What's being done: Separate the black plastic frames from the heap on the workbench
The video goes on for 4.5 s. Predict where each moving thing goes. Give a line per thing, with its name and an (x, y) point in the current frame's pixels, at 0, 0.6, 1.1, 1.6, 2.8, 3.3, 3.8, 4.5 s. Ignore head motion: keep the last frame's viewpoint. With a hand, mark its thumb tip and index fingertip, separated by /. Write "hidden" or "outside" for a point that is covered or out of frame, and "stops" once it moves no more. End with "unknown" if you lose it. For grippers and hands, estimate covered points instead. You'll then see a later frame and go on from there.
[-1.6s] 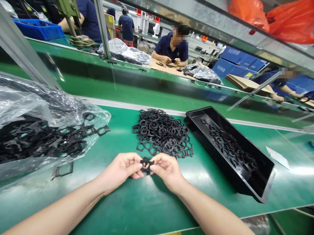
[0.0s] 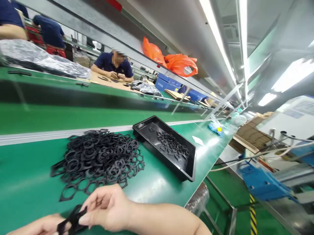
black plastic frame: (73, 222) (76, 213) (70, 219) (69, 221) (71, 216) (66, 222) stops
right hand: outside/(84, 213) (73, 220)/(83, 214) (74, 219)/(83, 216) (74, 220)/(82, 216) (78, 214)/(85, 211) (74, 218)/(79, 213) (71, 222)/(77, 215) (66, 228)/(72, 218)

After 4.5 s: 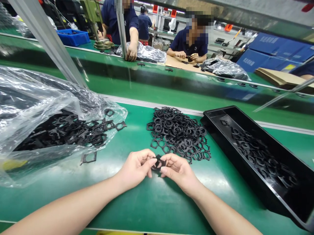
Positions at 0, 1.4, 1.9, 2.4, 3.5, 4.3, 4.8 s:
black plastic frame: (120, 126) (120, 126) (120, 126) (120, 126) hidden (143, 143) (158, 151)
black plastic ring: hidden hidden hidden (187, 150) (167, 161) (166, 155) (163, 154)
right hand: (161, 167)/(160, 163) (163, 165)/(160, 164) (167, 163)/(165, 162) (190, 145)/(186, 148) (167, 164)/(164, 167) (169, 160)/(167, 157) (162, 153)/(164, 152)

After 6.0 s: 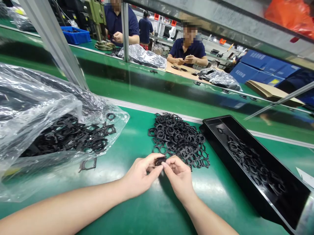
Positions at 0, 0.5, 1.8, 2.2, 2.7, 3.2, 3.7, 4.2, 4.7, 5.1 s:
black plastic frame: (159, 161) (161, 161) (162, 165) (162, 163) (161, 164) (161, 166) (162, 166) (162, 168) (161, 167) (162, 170)
black plastic ring: (161, 163) hidden (163, 169) (163, 165) (163, 166) (162, 167) (162, 168) (162, 169) stops
left hand: (162, 168)/(165, 158) (159, 163)/(165, 159) (159, 167)/(166, 162) (158, 166)/(163, 161) (158, 167)/(164, 162) (159, 170)/(166, 164) (158, 166)/(163, 163) (157, 168)/(164, 164) (158, 166)/(162, 163) (158, 169)/(164, 166)
right hand: (164, 163)/(166, 169) (163, 165)/(165, 169) (166, 168)/(166, 167) (169, 166)/(168, 168) (169, 168)/(164, 166) (166, 168)/(163, 172) (166, 172)/(163, 167) (166, 171)/(165, 171) (167, 173)/(164, 171) (167, 175)/(165, 174)

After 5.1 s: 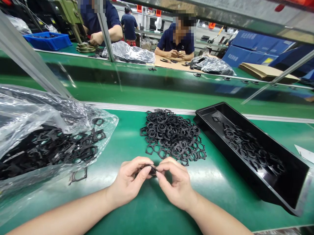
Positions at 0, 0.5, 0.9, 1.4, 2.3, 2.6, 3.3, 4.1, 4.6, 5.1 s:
black plastic frame: (151, 170) (151, 170) (152, 169) (152, 168) (153, 163) (153, 166) (154, 163) (153, 162) (152, 165) (152, 165)
black plastic ring: (153, 172) hidden hidden hidden (154, 165) (154, 166) (155, 164) (153, 162) (152, 165) (153, 166)
left hand: (149, 170)/(154, 166) (148, 172)/(154, 167) (148, 173)/(154, 165) (147, 173)/(151, 166) (153, 162)/(151, 163) (154, 165)/(150, 167) (155, 163)/(155, 164) (152, 160)/(152, 160) (153, 161)/(150, 162) (154, 162)/(155, 161)
right hand: (159, 174)/(156, 174) (158, 172)/(155, 172) (160, 170)/(157, 172) (160, 170)/(157, 170) (158, 164)/(160, 166) (157, 165)/(158, 167) (158, 162)/(159, 163) (157, 163)/(157, 162) (157, 164)/(156, 163) (157, 165)/(156, 165)

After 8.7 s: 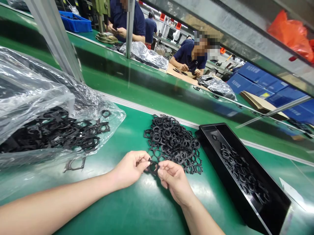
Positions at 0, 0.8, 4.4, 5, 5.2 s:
black plastic frame: (153, 167) (151, 166) hidden (236, 162) (236, 162)
left hand: (152, 163)/(151, 167) (154, 170)/(153, 165) (154, 173)/(146, 178) (154, 179)/(149, 186) (152, 168)/(147, 174)
right hand: (159, 170)/(158, 169) (159, 170)/(158, 167) (187, 155)/(182, 155) (166, 156)/(163, 152) (169, 154)/(167, 152)

